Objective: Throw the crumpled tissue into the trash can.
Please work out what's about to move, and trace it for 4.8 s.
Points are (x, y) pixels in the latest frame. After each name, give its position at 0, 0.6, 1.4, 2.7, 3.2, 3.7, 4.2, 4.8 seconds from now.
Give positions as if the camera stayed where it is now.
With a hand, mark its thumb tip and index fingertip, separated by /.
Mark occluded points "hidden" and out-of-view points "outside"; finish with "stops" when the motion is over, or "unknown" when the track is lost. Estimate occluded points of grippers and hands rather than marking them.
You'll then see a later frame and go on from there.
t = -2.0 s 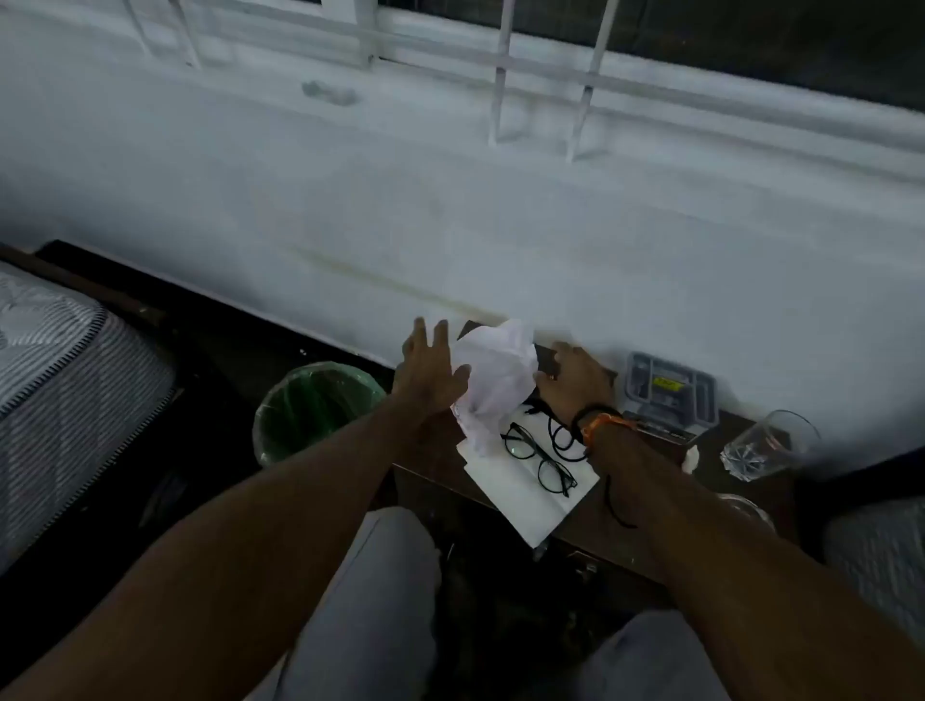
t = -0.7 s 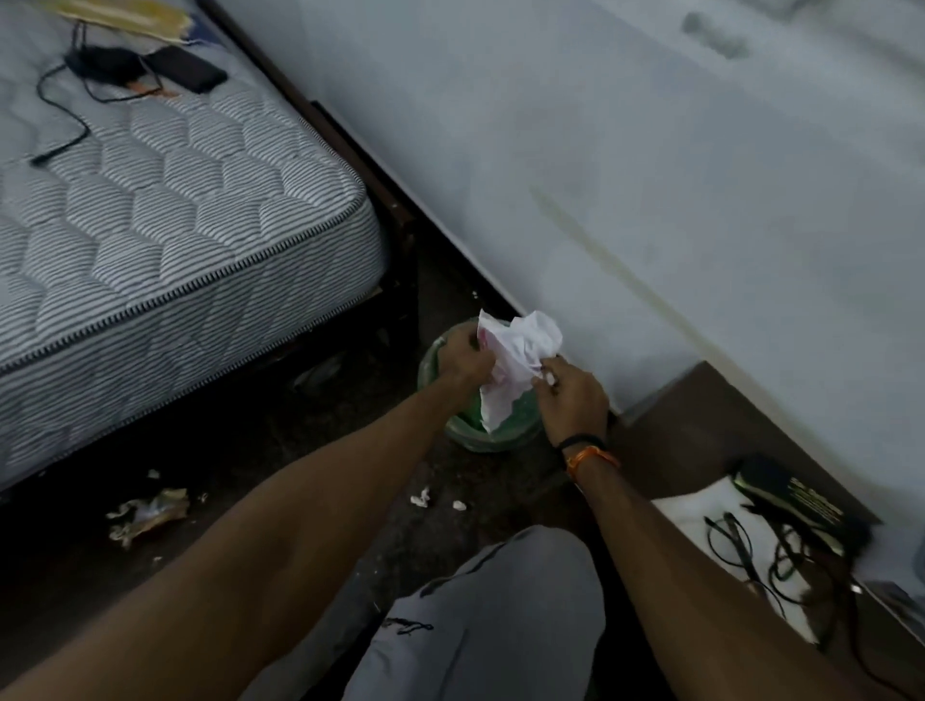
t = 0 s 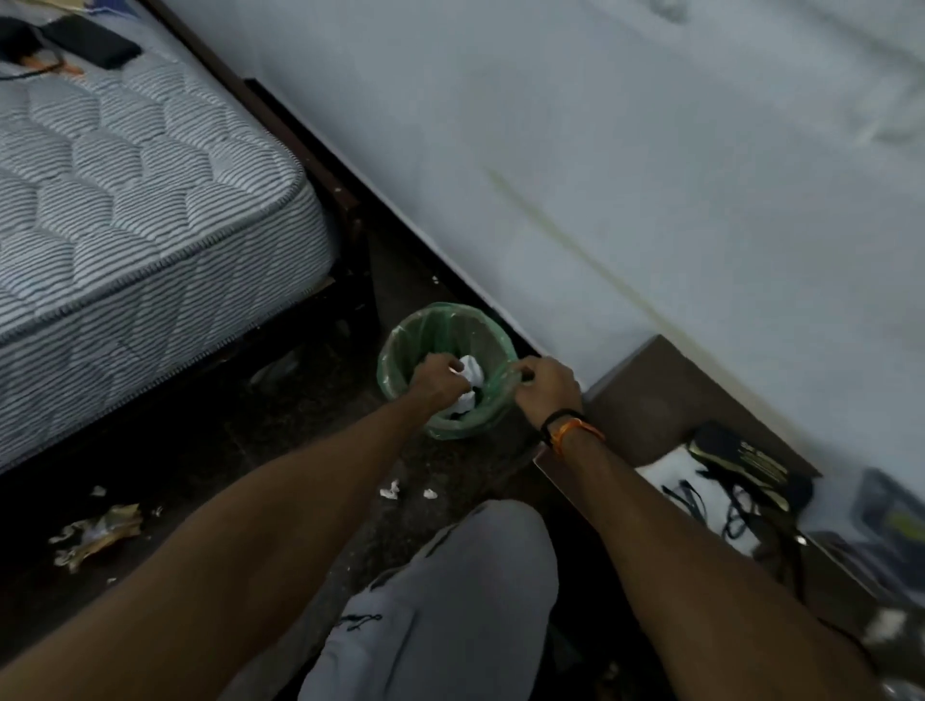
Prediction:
black glasses case with yellow lettering: (750, 467) (750, 467) (750, 467) (750, 467) (750, 467) (750, 467) (748, 441) (748, 442)
small white tissue scrap: (887, 626) (887, 626) (887, 626) (875, 625) (872, 600) (818, 578) (800, 583) (828, 570)
small white tissue scrap: hidden hidden hidden hidden hidden (757, 516) (752, 508) (775, 477)
left hand: (474, 389)/(466, 380) (647, 489)/(649, 486) (753, 613)/(757, 616) (744, 477)/(755, 478) (737, 499)/(741, 515) (747, 492)/(762, 490) (750, 516)/(746, 498) (751, 475)/(763, 463)
right hand: (518, 388)/(511, 375) (748, 522)/(725, 502) outside (867, 634)/(872, 626) (874, 610)/(864, 597) (820, 581)/(817, 566) (800, 591)/(800, 572) (827, 573)/(824, 559)

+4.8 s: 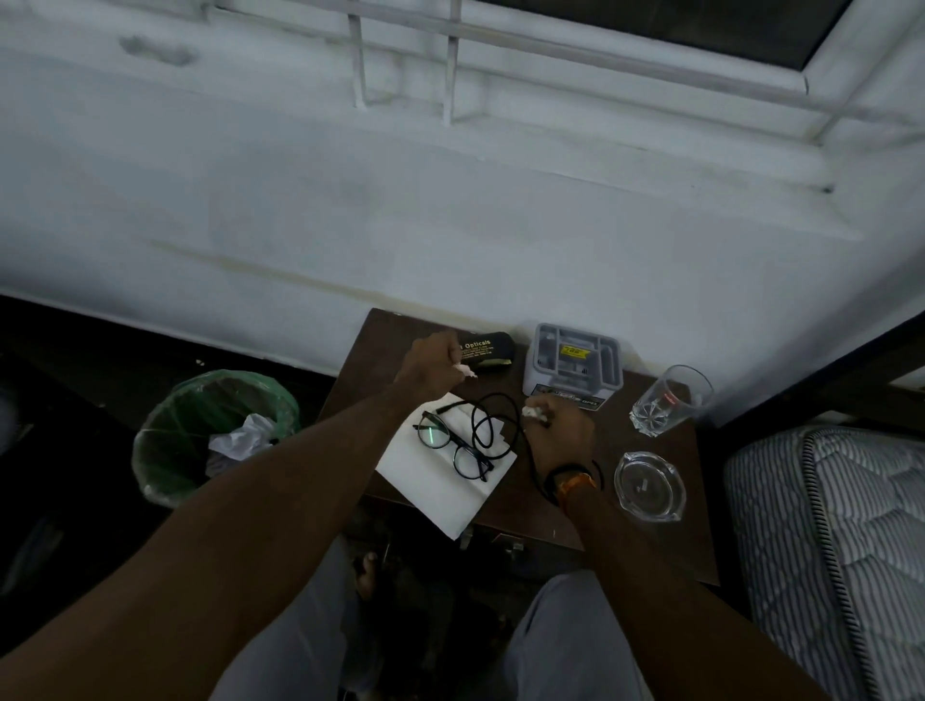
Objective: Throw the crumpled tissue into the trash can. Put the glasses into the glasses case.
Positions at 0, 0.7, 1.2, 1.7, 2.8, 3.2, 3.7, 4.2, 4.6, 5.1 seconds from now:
small white tissue scrap: (535, 413) (362, 417) (226, 448) hidden hidden hidden hidden hidden hidden hidden
small white tissue scrap: (465, 370) (292, 418) (165, 453) hidden hidden hidden hidden hidden hidden hidden
small white tissue scrap: hidden hidden (218, 587) (218, 587) hidden hidden (159, 463) hidden hidden hidden
small white tissue scrap: hidden hidden (267, 562) (267, 562) (280, 573) (220, 569) (197, 449) hidden hidden hidden
left hand: (457, 378)/(454, 365) (298, 413)/(300, 420) (173, 461)/(157, 454) (180, 465)/(166, 463) (244, 602)/(242, 589) (182, 581)/(190, 573) (164, 469)/(161, 458) (217, 436)/(222, 431) (395, 414)/(398, 418) (427, 389)/(433, 381)
right hand: (529, 416)/(525, 407) (358, 420)/(356, 416) (230, 451)/(231, 447) (220, 445)/(227, 431) (286, 570)/(278, 567) (228, 574)/(221, 577) (196, 456)/(208, 451) (277, 419)/(269, 410) (417, 414)/(406, 407) (488, 408)/(480, 403)

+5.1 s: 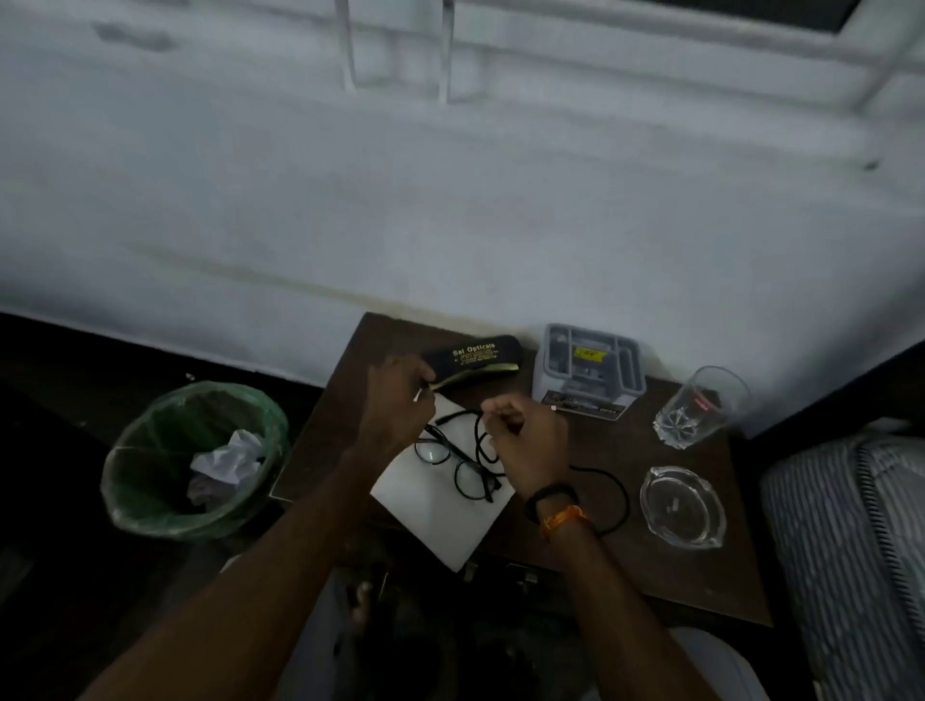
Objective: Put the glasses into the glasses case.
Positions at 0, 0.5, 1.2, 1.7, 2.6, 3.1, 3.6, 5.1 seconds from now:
black-framed glasses: (457, 461) (457, 461) (444, 446) (454, 394) (505, 348) (499, 357) (509, 347) (484, 357)
black glasses case with yellow lettering: (471, 360) (473, 357) (470, 349) (459, 351) (455, 332) (450, 333) (454, 323) (498, 337)
left hand: (423, 395)/(430, 385) (460, 397)/(433, 334) (468, 361)/(437, 344) (447, 332)/(422, 330) (417, 284)/(433, 309) (420, 287)/(394, 308) (426, 354)/(424, 301) (461, 396)/(462, 322)
right hand: (493, 415)/(484, 410) (466, 426)/(461, 423) (456, 454)/(456, 443) (465, 405)/(467, 403) (498, 372)/(503, 372) (494, 364)/(495, 371) (503, 354)/(508, 360) (505, 357)/(501, 351)

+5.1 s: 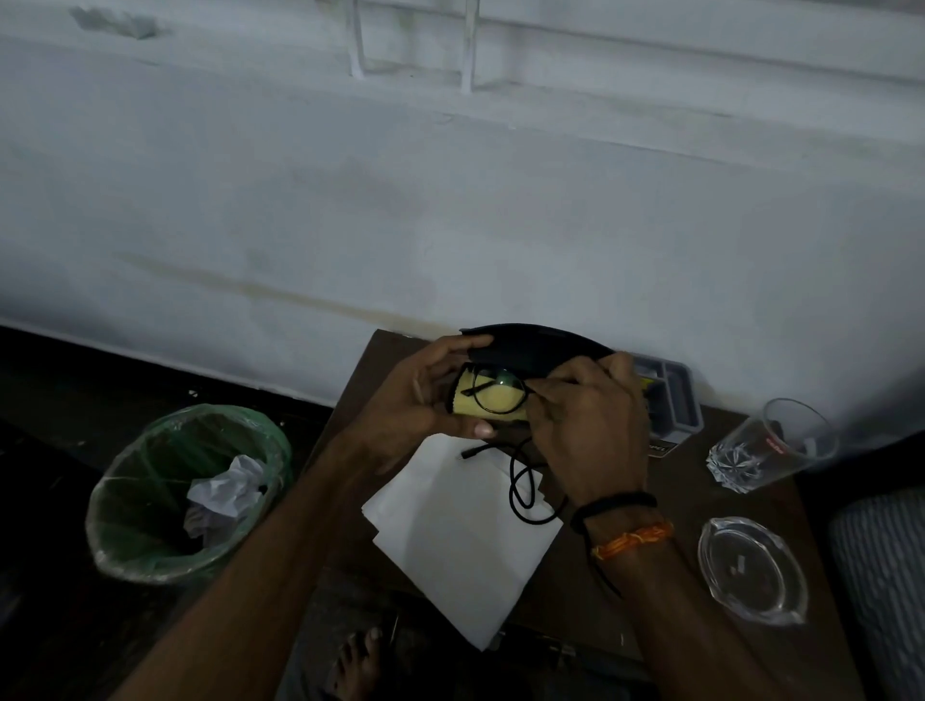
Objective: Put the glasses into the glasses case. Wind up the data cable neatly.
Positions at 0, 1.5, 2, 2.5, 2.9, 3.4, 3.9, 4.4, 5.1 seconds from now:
black glasses case with yellow lettering: (532, 370) (532, 393) (472, 377) (424, 378) (430, 384) (435, 403) stops
black data cable: (535, 484) (535, 484) (535, 484) (535, 484) (535, 484) (543, 486) (617, 494) (659, 429) (577, 435)
left hand: (488, 440)/(489, 350) (469, 377)/(468, 359) (433, 375)/(429, 360) (400, 376)/(380, 359) (407, 382)/(380, 363) (485, 441)/(499, 409) (541, 458)/(566, 450) (566, 399)/(568, 407) (530, 371)/(542, 378)
right hand: (540, 392)/(533, 384) (549, 386)/(553, 364) (548, 375)/(560, 361) (552, 396)/(555, 384) (571, 445)/(569, 437) (542, 466)/(520, 432) (607, 402)/(596, 392) (717, 338)/(701, 337) (621, 371)/(620, 327)

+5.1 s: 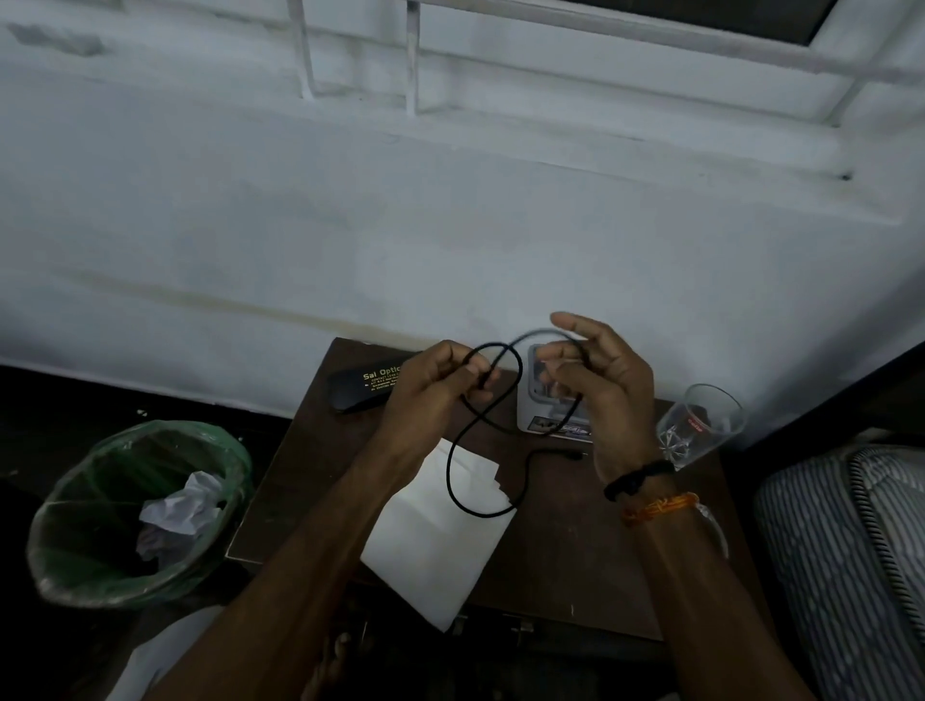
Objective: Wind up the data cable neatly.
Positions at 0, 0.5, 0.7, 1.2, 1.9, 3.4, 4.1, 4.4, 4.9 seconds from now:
black data cable: (503, 408) (496, 419) (496, 414) (507, 390) (506, 406) (463, 423) (499, 441) (510, 438) (474, 384)
left hand: (477, 367)/(488, 372) (456, 358)/(470, 358) (441, 353)/(456, 339) (432, 335)/(459, 340) (577, 439)/(566, 435) (437, 312)/(462, 279) (456, 359)/(472, 342) (484, 383)/(505, 400) (449, 339)/(467, 314)
right hand: (555, 363)/(554, 324) (553, 361)/(536, 354) (577, 373)/(550, 369) (583, 318)/(592, 346) (545, 307)/(555, 345) (465, 358)/(452, 371) (495, 364)/(487, 388) (530, 339)/(517, 354) (468, 388)/(461, 404)

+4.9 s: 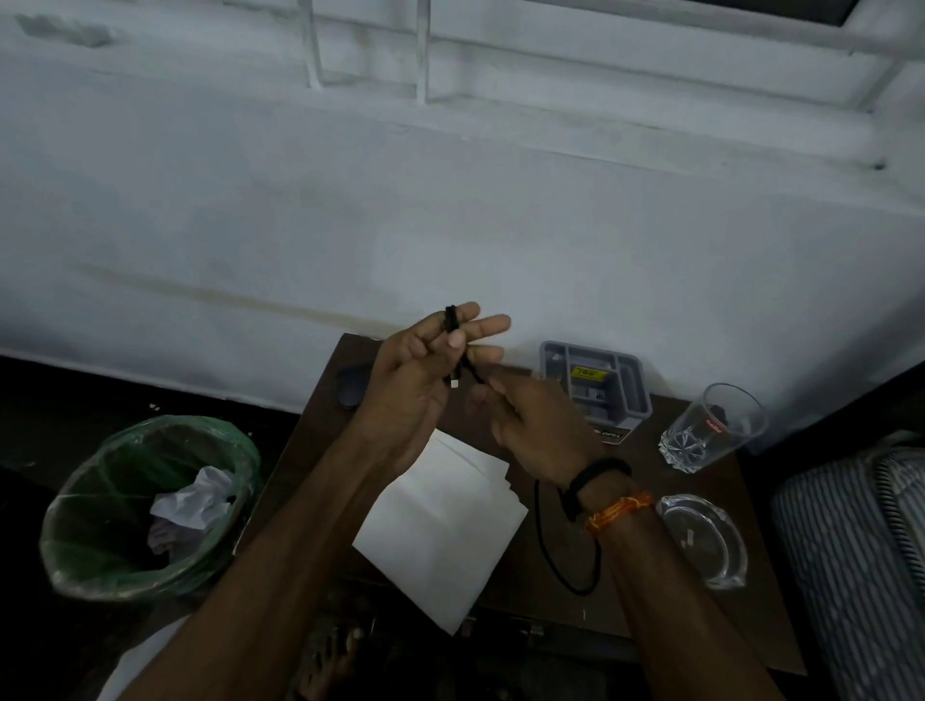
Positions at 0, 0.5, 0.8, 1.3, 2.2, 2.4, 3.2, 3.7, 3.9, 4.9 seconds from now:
black data cable: (484, 383) (526, 417) (541, 419) (542, 379) (542, 372) (534, 372) (518, 392) (539, 382) (547, 380) (525, 392)
left hand: (458, 335)/(477, 310) (477, 364)/(496, 327) (493, 370)/(508, 364) (471, 354)/(493, 348) (504, 390)/(524, 392) (488, 405)/(513, 389) (491, 385)/(496, 409) (496, 406)/(498, 417) (514, 377)/(511, 404) (501, 341)/(509, 360)
right hand: (478, 386)/(471, 402) (502, 385)/(507, 398) (537, 396)/(521, 372) (555, 368)/(543, 313) (537, 367)/(552, 304) (530, 382)/(557, 295) (508, 375)/(517, 360) (580, 326)/(575, 327) (606, 326)/(600, 341) (542, 352)/(526, 341)

